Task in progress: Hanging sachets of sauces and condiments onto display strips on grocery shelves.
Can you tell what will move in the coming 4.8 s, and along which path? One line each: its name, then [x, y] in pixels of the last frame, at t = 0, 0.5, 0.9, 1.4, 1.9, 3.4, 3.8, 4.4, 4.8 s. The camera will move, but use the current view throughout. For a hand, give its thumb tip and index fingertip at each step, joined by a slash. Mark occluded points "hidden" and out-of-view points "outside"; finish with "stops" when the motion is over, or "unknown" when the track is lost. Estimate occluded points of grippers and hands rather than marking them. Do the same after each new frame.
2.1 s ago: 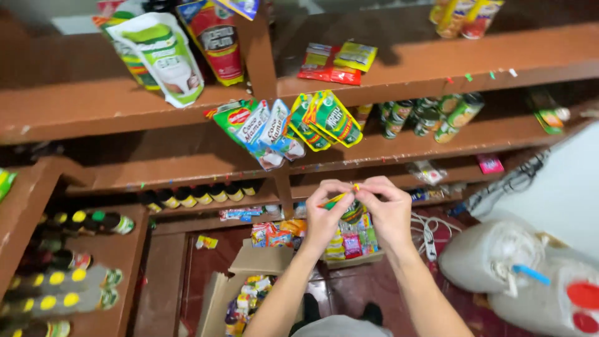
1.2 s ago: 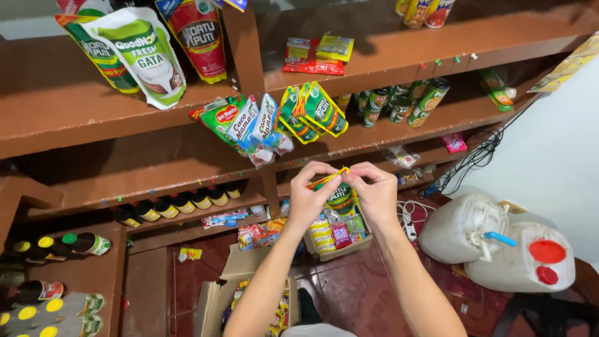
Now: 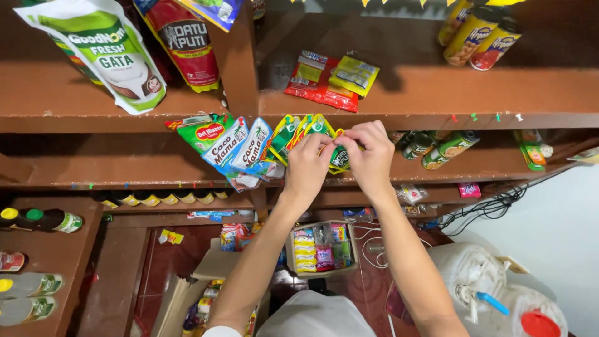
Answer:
green Datu Puti vinegar sachet: [340, 157] [337, 149] [335, 144] [334, 142] [333, 140] [359, 145] stops
red push pin: [454, 118] [454, 118] [454, 118] [454, 118] [454, 118] [453, 122] [445, 134] [433, 152] hidden
left hand: [334, 144]/[328, 141] [330, 137]/[326, 135] [328, 134]/[323, 134] [327, 132]/[323, 130] [327, 129]/[322, 127] [434, 135]/[436, 128] [425, 131]/[433, 126] [409, 156]/[420, 151] [297, 249]/[301, 235]
right hand: [340, 137]/[345, 134] [333, 128]/[340, 124] [330, 126]/[337, 123] [333, 123]/[336, 120] [335, 120]/[338, 119] [443, 131]/[445, 132] [447, 120]/[445, 122] [428, 154]/[423, 167] [308, 240]/[306, 256]

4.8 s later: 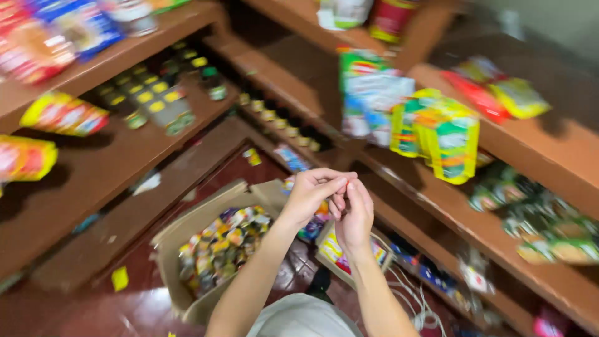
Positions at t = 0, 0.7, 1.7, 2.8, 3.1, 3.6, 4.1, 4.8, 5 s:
left hand: [340, 181]/[351, 178] [32, 331]/[47, 317] outside outside outside outside outside outside/[246, 334] outside
right hand: [353, 182]/[343, 191] [62, 317]/[66, 330] outside outside outside outside outside/[9, 263] outside outside

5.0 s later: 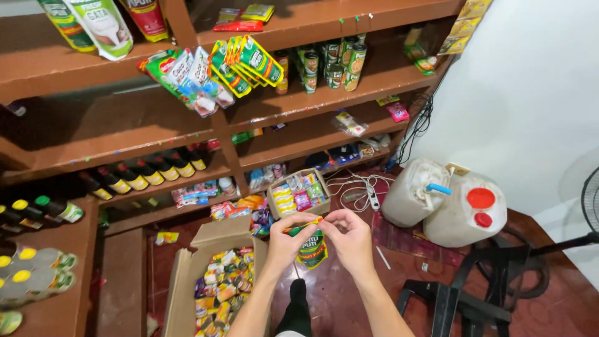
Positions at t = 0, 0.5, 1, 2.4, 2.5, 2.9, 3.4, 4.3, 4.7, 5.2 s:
green Datu Puti vinegar sachet: [311, 245] [297, 142] [285, 86] [264, 50] [264, 49] [262, 47] [261, 45] [269, 54] [270, 54] [273, 50]
red push pin: [319, 219] [301, 143] [286, 77] [259, 41] [259, 41] [258, 41] [258, 41] [259, 38] [259, 38] hidden
left hand: [314, 228]/[313, 220] [300, 140]/[298, 135] [283, 82]/[280, 79] [258, 47]/[255, 46] [258, 46]/[255, 45] [258, 48]/[254, 48] [257, 49]/[248, 57] [248, 58]/[236, 56] [246, 61]/[236, 61] [308, 56]/[306, 63]
right hand: [322, 224]/[326, 220] [303, 138]/[305, 134] [288, 80]/[289, 76] [263, 45]/[262, 41] [262, 45]/[263, 41] [262, 42]/[263, 39] [262, 40]/[264, 36] [287, 80]/[286, 76] [289, 86]/[286, 80] [327, 66]/[323, 67]

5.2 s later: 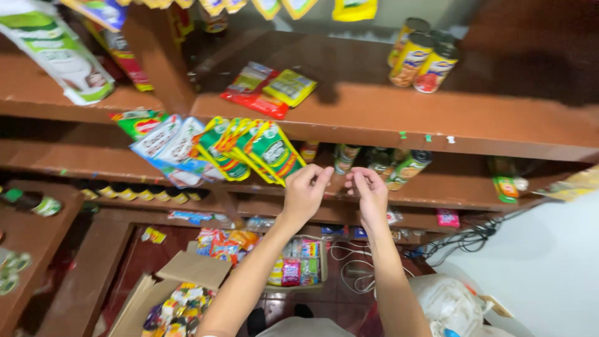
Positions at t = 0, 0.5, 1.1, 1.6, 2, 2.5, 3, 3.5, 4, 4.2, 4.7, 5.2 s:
light green push pin: [403, 135] [398, 133] [332, 173] [276, 207] hidden hidden hidden outside hidden hidden hidden hidden
left hand: [329, 169]/[323, 176] [381, 147]/[385, 144] [376, 153]/[386, 152] [274, 218]/[276, 207] outside outside outside outside unknown
right hand: [358, 173]/[353, 170] [400, 135]/[395, 146] [392, 143]/[384, 157] [282, 206]/[282, 222] outside outside outside outside unknown

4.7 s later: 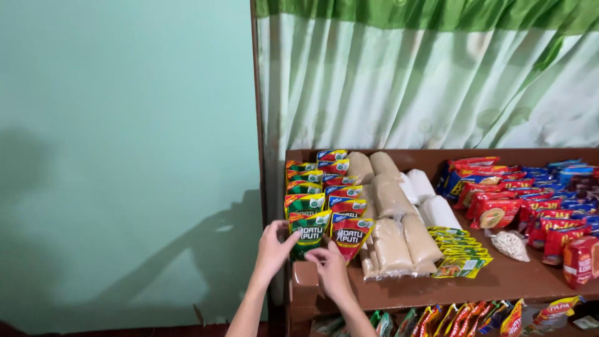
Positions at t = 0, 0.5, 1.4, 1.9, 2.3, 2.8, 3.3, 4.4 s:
green Datu Puti vinegar sachet: [309, 233] [319, 231] outside outside hidden hidden hidden hidden
left hand: [299, 232]/[287, 221] [308, 222]/[297, 220] outside outside unknown
right hand: [307, 255]/[309, 252] [324, 249]/[322, 246] outside unknown

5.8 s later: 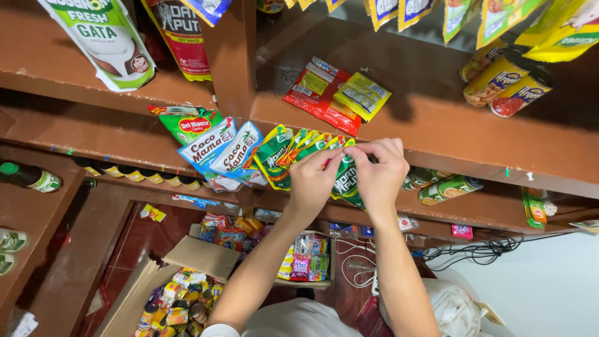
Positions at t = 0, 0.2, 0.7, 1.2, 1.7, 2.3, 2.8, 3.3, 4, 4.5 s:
green Datu Puti vinegar sachet: [346, 178] [345, 176] [343, 175] [345, 168] [336, 170] [336, 170] [336, 170] [336, 170] [336, 170] hidden
dark green push pin: [507, 172] [507, 172] [507, 172] [507, 172] [507, 172] [506, 174] [488, 190] [429, 213] hidden hidden
left hand: [340, 154]/[338, 146] [339, 153]/[337, 146] [334, 159]/[330, 148] [322, 175]/[318, 163] [345, 191]/[343, 186] [475, 192]/[479, 184] [470, 192]/[472, 181] [415, 208]/[421, 203] outside outside
right hand: [348, 148]/[356, 146] [346, 147]/[355, 144] [346, 147]/[358, 146] [361, 175]/[371, 168] [387, 189]/[387, 184] [490, 173]/[491, 178] [481, 189]/[471, 194] [420, 210]/[409, 215] outside outside

